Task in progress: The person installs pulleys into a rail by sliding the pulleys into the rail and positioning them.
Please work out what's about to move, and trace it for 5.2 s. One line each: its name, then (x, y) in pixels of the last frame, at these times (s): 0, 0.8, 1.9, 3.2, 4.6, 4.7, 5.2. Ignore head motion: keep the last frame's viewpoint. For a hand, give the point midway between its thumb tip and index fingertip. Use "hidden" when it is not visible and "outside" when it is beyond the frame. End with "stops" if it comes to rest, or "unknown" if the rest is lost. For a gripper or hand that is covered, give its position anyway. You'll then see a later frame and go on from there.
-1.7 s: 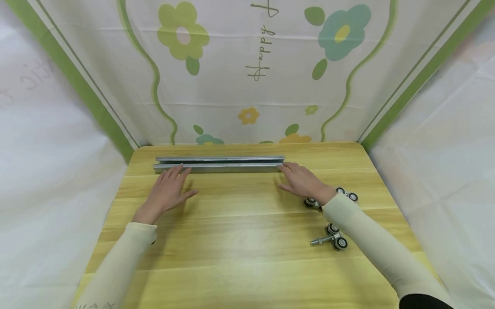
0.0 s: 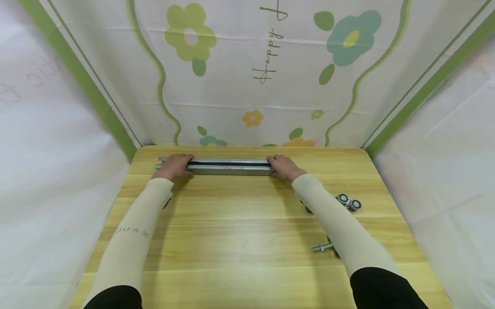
long silver metal rail: (223, 167) (222, 169) (220, 205) (217, 215) stops
left hand: (192, 166) (188, 169) (180, 205) (178, 215) stops
right hand: (270, 168) (271, 170) (276, 209) (278, 212) (317, 193) stops

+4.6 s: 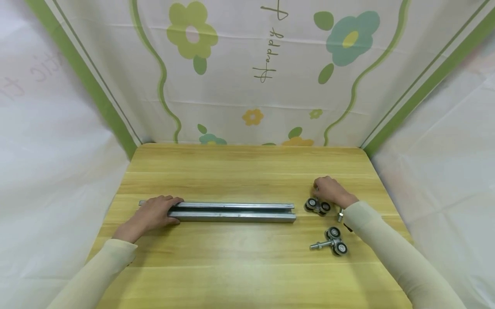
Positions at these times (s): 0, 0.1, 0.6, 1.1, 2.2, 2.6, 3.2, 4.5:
four-wheel metal pulley with bolt: (317, 203) (317, 204) (317, 203) (316, 202) (311, 207) (310, 208) (305, 212) (297, 213)
right hand: (316, 192) (315, 191) (315, 190) (314, 188) (316, 204) (315, 205) (311, 210) (297, 211)

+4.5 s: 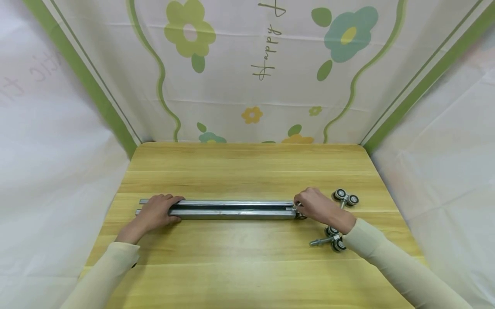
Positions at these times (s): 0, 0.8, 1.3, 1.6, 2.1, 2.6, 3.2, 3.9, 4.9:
four-wheel metal pulley with bolt: (295, 209) (285, 208) (275, 207) (266, 207) (255, 207) (243, 207) (229, 208) (217, 208) (220, 206)
left hand: (181, 211) (181, 211) (181, 212) (180, 211) (180, 211) (180, 211) (180, 211) (180, 212) (211, 200)
right hand: (297, 208) (287, 209) (276, 208) (269, 208) (259, 207) (247, 207) (230, 207) (218, 208) (263, 210)

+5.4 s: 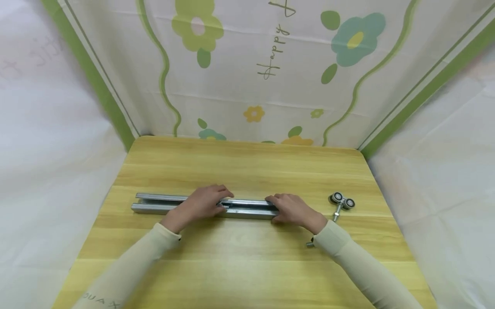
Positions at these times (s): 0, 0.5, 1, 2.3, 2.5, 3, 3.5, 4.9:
four-wheel metal pulley with bolt: (222, 204) (221, 204) (215, 204) (179, 202) (174, 201) (165, 201) (157, 200) (152, 200)
left hand: (228, 205) (222, 207) (215, 206) (177, 202) (172, 202) (163, 202) (155, 201) (152, 200)
right hand: (269, 212) (269, 213) (270, 212) (269, 212) (270, 212) (270, 212) (270, 212) (286, 211)

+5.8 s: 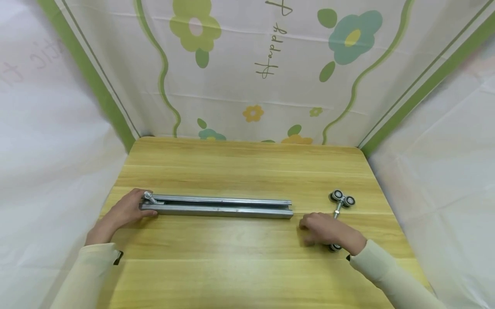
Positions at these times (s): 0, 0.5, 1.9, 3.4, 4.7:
four-wheel metal pulley with bolt: (332, 245) (317, 242) (309, 220) (305, 217) (296, 209)
right hand: (306, 239) (317, 246) (313, 219) (309, 215) (298, 208)

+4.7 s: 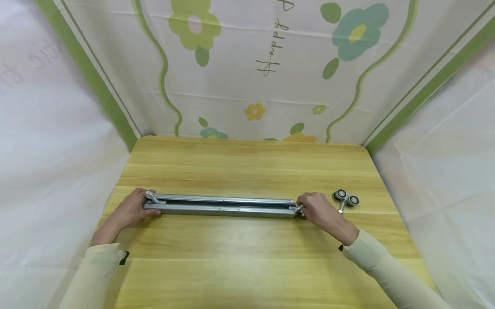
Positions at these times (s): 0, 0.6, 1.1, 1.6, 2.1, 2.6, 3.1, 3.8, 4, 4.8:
four-wheel metal pulley with bolt: (298, 209) (291, 207) (283, 206) (269, 206) (257, 205) (245, 205) (230, 205) (215, 204) stops
right hand: (301, 208) (292, 206) (284, 206) (271, 205) (258, 204) (247, 204) (232, 203) (215, 202) (213, 202) (221, 199)

